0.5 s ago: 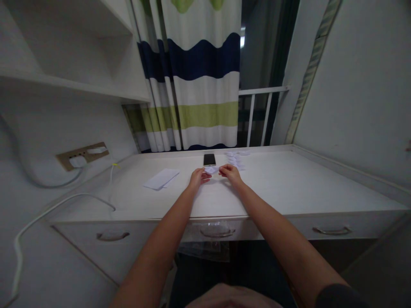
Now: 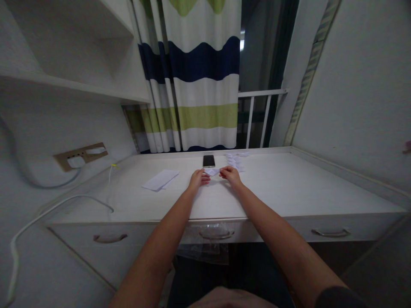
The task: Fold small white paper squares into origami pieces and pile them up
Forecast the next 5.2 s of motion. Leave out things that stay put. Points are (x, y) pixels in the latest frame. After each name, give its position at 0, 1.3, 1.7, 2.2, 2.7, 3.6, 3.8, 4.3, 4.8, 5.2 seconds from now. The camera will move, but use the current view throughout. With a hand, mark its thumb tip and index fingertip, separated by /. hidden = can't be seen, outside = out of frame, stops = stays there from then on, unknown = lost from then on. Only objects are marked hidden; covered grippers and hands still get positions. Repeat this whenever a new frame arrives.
white origami paper boat: (212, 173) (240, 152) (246, 152) (248, 154) stops
left hand: (205, 168)/(205, 172) (234, 150)/(234, 150) (240, 151)/(241, 151) (242, 154)/(242, 154) (241, 154)/(241, 154) (233, 147)/(233, 148) (224, 148)/(224, 150) (211, 169)/(211, 174) (207, 173)/(208, 180) (196, 172)/(198, 172)
right hand: (219, 170)/(221, 171) (247, 151)/(247, 151) (251, 152)/(252, 151) (253, 154)/(253, 154) (253, 154)/(253, 154) (254, 157)/(253, 154) (255, 157)/(255, 154) (228, 162)/(227, 163) (220, 172)/(220, 176) (220, 172)/(221, 175)

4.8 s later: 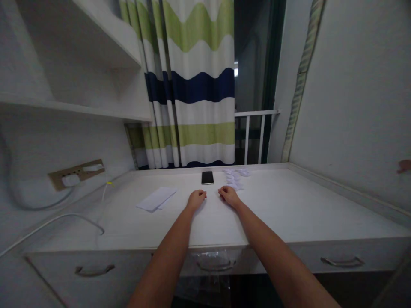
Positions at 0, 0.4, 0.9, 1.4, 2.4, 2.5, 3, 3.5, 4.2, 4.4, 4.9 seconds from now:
white paper sheet: (157, 198) (157, 198) (166, 192) (162, 194) (192, 179) (209, 180) (210, 190) (215, 186) (213, 190) (212, 190) (209, 182)
left hand: (205, 191)/(207, 198) (194, 190)/(197, 190) (169, 194)/(165, 197) (161, 194)/(162, 199) (188, 171)/(190, 174) (198, 173)/(200, 177) (199, 182)/(200, 185) (209, 187)/(205, 183) (203, 189)/(207, 186) (202, 185)/(206, 185) (209, 186)/(206, 184)
right hand: (219, 189)/(220, 194) (219, 190)/(220, 194) (219, 189)/(220, 193) (219, 190)/(220, 193) (218, 186)/(218, 189) (222, 180)/(219, 184) (217, 191)/(220, 190) (222, 187)/(225, 185) (222, 189)/(220, 188) (223, 188)/(219, 187) (220, 185)/(218, 185)

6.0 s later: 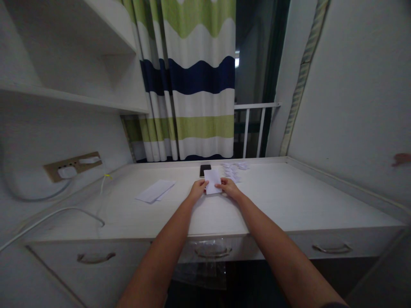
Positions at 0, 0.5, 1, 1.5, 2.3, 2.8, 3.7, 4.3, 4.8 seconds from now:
left hand: (211, 181)/(210, 185) (210, 182)/(209, 186) (208, 182)/(207, 186) (207, 181)/(208, 184) (204, 179)/(204, 182) (203, 178)/(202, 183) (207, 182)/(208, 184) stops

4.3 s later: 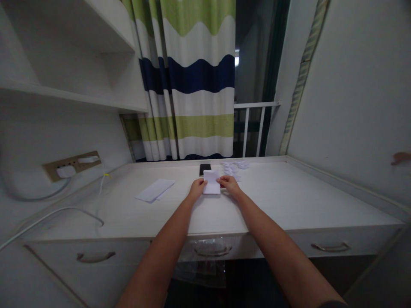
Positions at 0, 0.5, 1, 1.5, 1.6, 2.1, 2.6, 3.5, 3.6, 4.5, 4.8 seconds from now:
left hand: (207, 182)/(208, 184) (209, 183)/(209, 184) (210, 183)/(209, 186) (211, 184)/(210, 186) (210, 184)/(210, 186) (211, 185)/(211, 186) (212, 185)/(211, 187) (207, 182)/(210, 179) (206, 183)/(210, 181) (206, 183)/(209, 183) (208, 183)/(206, 175)

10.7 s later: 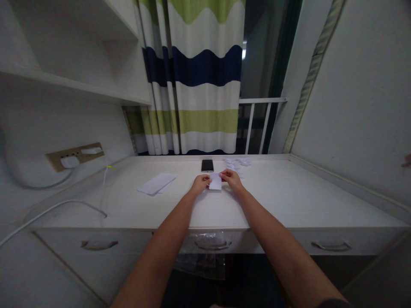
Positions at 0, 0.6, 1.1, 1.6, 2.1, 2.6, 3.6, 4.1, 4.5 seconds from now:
left hand: (214, 180)/(212, 180) (210, 177)/(209, 177) (209, 176)/(208, 176) (210, 179)/(205, 170) (213, 180)/(211, 176) (215, 178)/(213, 176) (216, 183)/(214, 176) (213, 180)/(213, 183) (213, 180)/(214, 185)

